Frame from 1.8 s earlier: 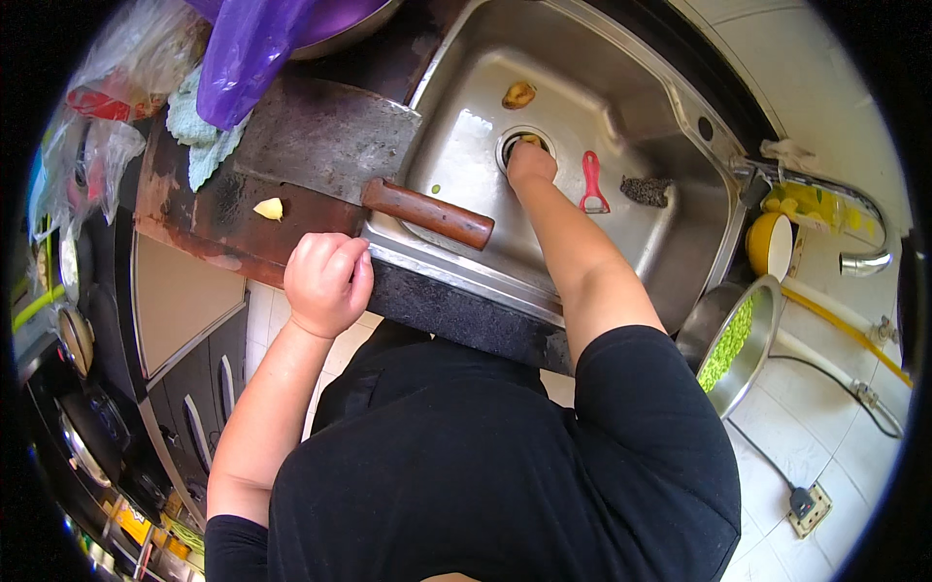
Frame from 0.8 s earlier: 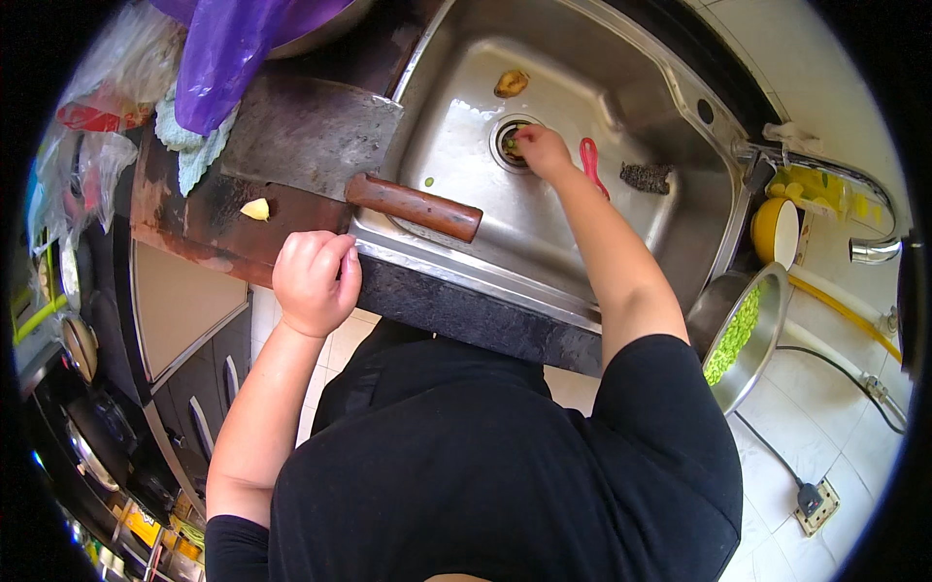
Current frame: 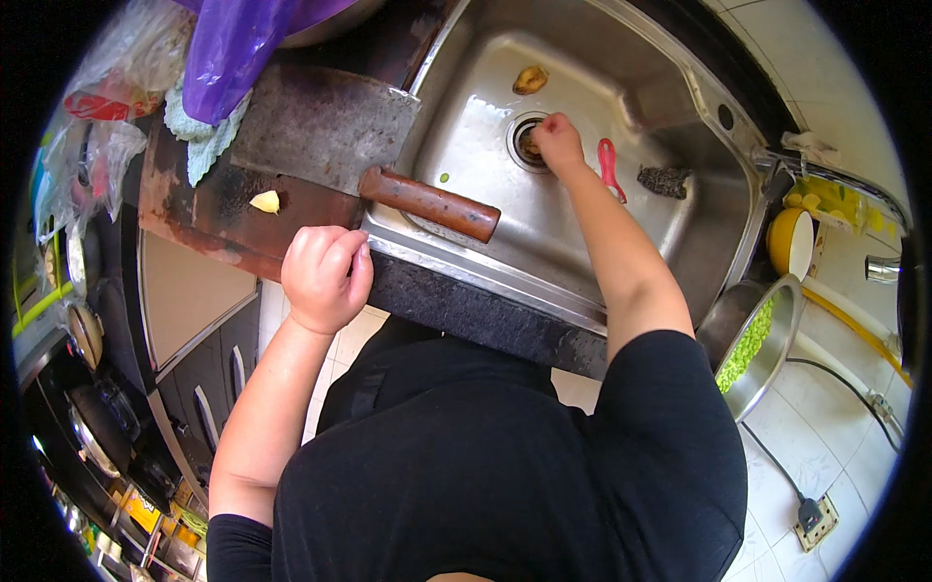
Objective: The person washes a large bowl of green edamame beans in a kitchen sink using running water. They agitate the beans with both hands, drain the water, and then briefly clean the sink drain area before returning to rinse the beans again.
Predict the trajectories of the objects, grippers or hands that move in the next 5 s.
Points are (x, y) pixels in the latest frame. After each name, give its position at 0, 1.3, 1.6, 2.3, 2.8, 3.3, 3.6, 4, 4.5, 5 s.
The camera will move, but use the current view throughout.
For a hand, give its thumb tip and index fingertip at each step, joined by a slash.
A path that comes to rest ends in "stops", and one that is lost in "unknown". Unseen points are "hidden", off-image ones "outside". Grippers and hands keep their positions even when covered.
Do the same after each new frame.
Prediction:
metal sink strainer basket: (532, 141) (532, 141) (532, 141) (532, 141) (532, 141) (532, 141) (532, 141) (532, 141) (539, 140) (556, 120)
clump of brown ginger peel: (530, 80) (530, 80) (530, 80) (523, 81) (537, 136) (537, 136) (537, 136) (537, 136) (540, 136) (561, 116)
small handful of edamame beans: (534, 140) (675, 189) (791, 325) hidden hidden hidden hidden hidden hidden hidden
right hand: (541, 126)/(539, 128) (693, 159)/(678, 156) (797, 338)/(797, 324) (543, 101)/(526, 77) (545, 182)/(543, 174) (533, 138)/(533, 120) (546, 181)/(544, 163) (524, 168)/(528, 161) (539, 167)/(543, 165) (564, 152)/(566, 149)

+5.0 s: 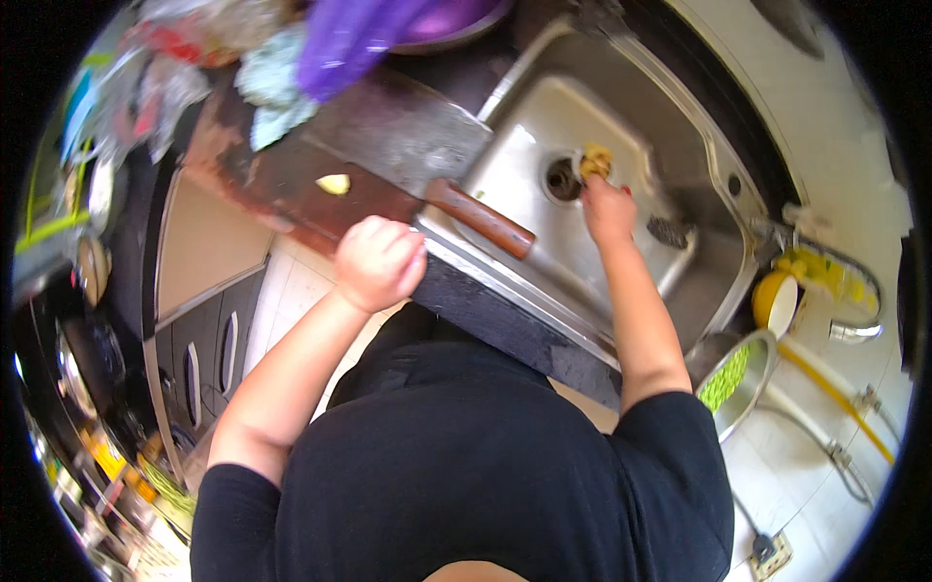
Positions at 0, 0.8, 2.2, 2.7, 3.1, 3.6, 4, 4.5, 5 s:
metal sink strainer basket: (591, 164) (221, 189) (75, 228) (65, 254) (64, 272) (88, 252) (93, 263) (101, 258) (112, 247)
clump of brown ginger peel: (596, 162) (190, 208) (53, 255) (45, 288) (47, 298) (50, 303) stops
clear plastic bag of scraps: hidden (66, 254) (66, 254) (70, 252) (57, 285) (51, 297) (54, 287) (61, 273) (68, 269)
left hand: (419, 248)/(419, 239) (203, 313)/(197, 302) (109, 281)/(113, 270) (100, 256)/(98, 262) (81, 295)/(83, 288) (62, 309)/(64, 302) (62, 309)/(64, 300) (67, 305)/(69, 295) (72, 307)/(76, 302)
right hand: (591, 192)/(594, 190) (251, 210)/(246, 200) (78, 222)/(75, 224) (68, 253)/(65, 253) (66, 268)/(65, 264) (84, 240)/(84, 240) (92, 253)/(92, 243) (96, 253)/(98, 245) (103, 243)/(110, 235)

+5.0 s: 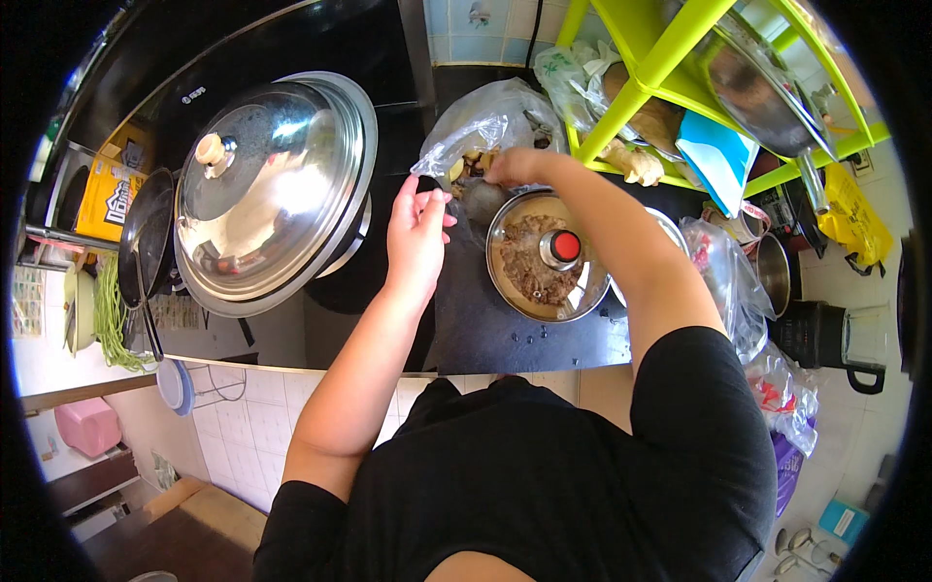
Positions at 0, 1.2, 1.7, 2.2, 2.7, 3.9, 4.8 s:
metal sink strainer basket: (482, 196) (705, 577) (669, 513) stops
small strip of ginger peel: hidden hidden (639, 570) (639, 570) (639, 570) (654, 558) (611, 462)
left hand: (437, 193)/(423, 175) (640, 517)/(643, 516) (647, 530)/(649, 527) (644, 530)/(647, 526) (649, 534)/(650, 531) (645, 531)/(648, 528) (594, 426)/(591, 417)
right hand: (487, 177)/(492, 181) (694, 580)/(693, 578) (660, 521)/(663, 516) (652, 505)/(656, 498) (647, 502)/(643, 498) (648, 553)/(646, 553) (645, 500)/(642, 496)

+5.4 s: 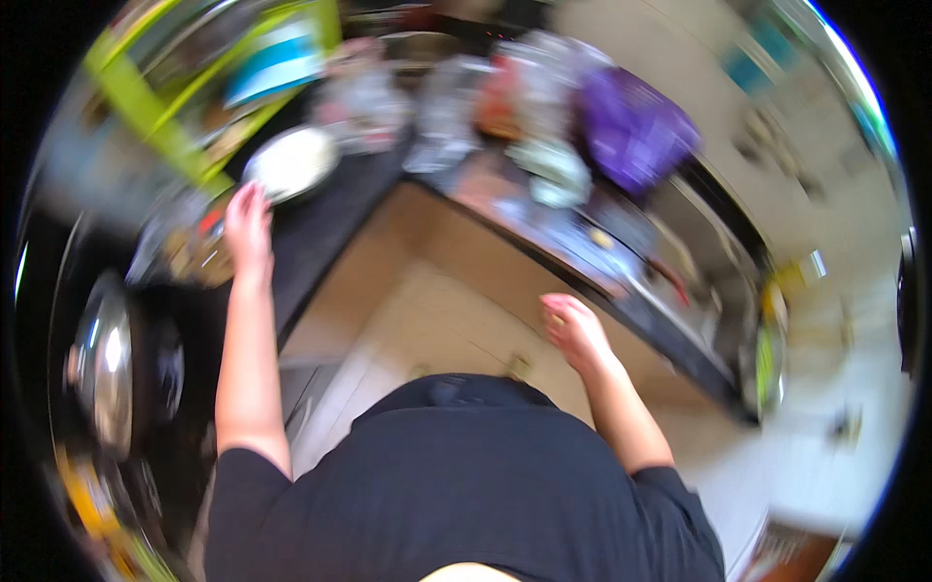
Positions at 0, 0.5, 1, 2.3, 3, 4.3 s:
steel bowl of green edamame: (765, 367) (765, 367) (750, 364) (663, 279) (687, 288) (687, 288)
peeled yellow ginger piece: (600, 239) (600, 239) (600, 239) (600, 239) (584, 241) (707, 354)
left hand: (260, 190)/(257, 185) (541, 313)/(546, 308) (701, 343)/(700, 341) (636, 311)/(631, 300) (588, 248)/(578, 229) (651, 314)/(653, 314)
right hand: (552, 304)/(546, 301) (785, 363)/(788, 360) (748, 407)/(737, 407) (681, 312)/(678, 311) (736, 292)/(747, 282) (700, 357)/(699, 357)

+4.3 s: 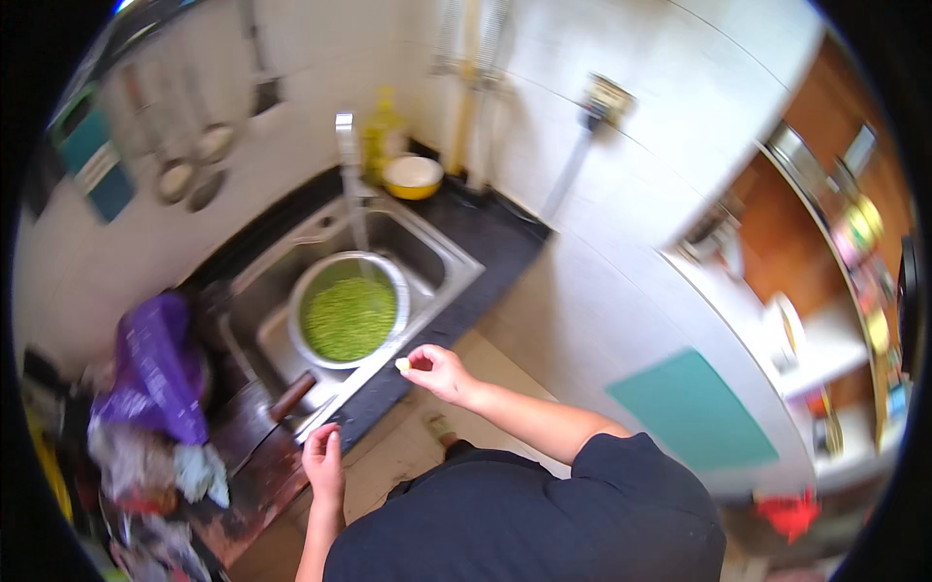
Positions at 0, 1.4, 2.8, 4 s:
cleaver with wooden handle: (255, 422) hidden (261, 427) (324, 339)
light blue dishcloth: (201, 474) (201, 474) (201, 474) (235, 459)
peeled yellow ginger piece: (403, 364) (844, 258) hidden hidden
left hand: (336, 435)/(337, 430) (561, 402)/(562, 398) (248, 476)/(236, 471) (217, 455)/(206, 452)
right hand: (404, 374)/(407, 368) (837, 274)/(844, 264) (318, 389)/(294, 379) (411, 334)/(399, 323)

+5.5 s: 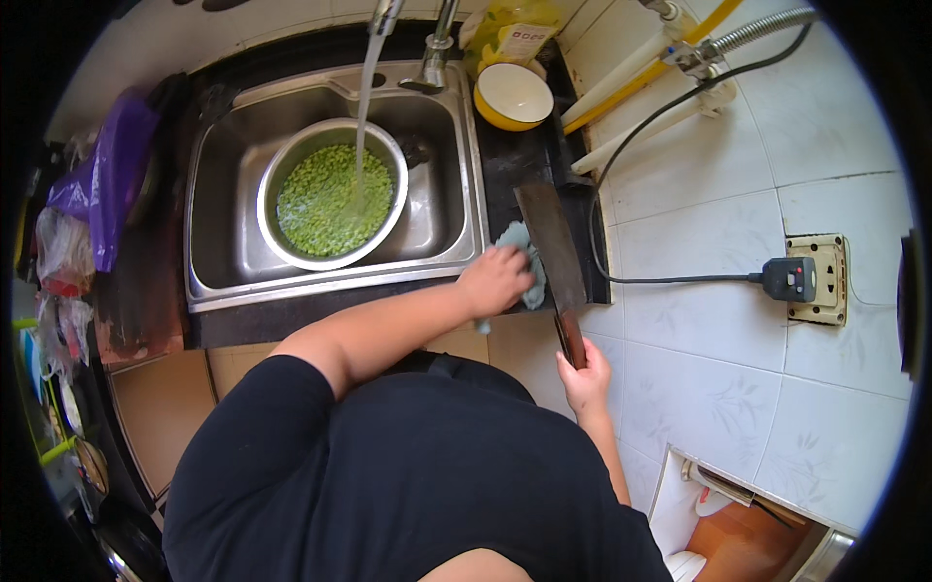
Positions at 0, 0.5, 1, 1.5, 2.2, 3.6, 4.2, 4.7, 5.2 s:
cleaver with wooden handle: (555, 265) (558, 279) (533, 232) (538, 207) (559, 198) stops
light blue dishcloth: (517, 269) (522, 169) (499, 292) (288, 300) (133, 292) stops
left hand: (511, 291)/(519, 275) (521, 191)/(530, 169) (464, 329)/(492, 306) (283, 336)/(274, 312) (189, 283)/(161, 260) unknown
right hand: (558, 354)/(570, 338) (563, 377)/(579, 360) (546, 309)/(560, 295) (544, 288)/(562, 275) (337, 255)/(335, 239) (307, 247)/(296, 229) (338, 220)/(338, 207) (326, 199)/(342, 199) (320, 186)/(341, 171)

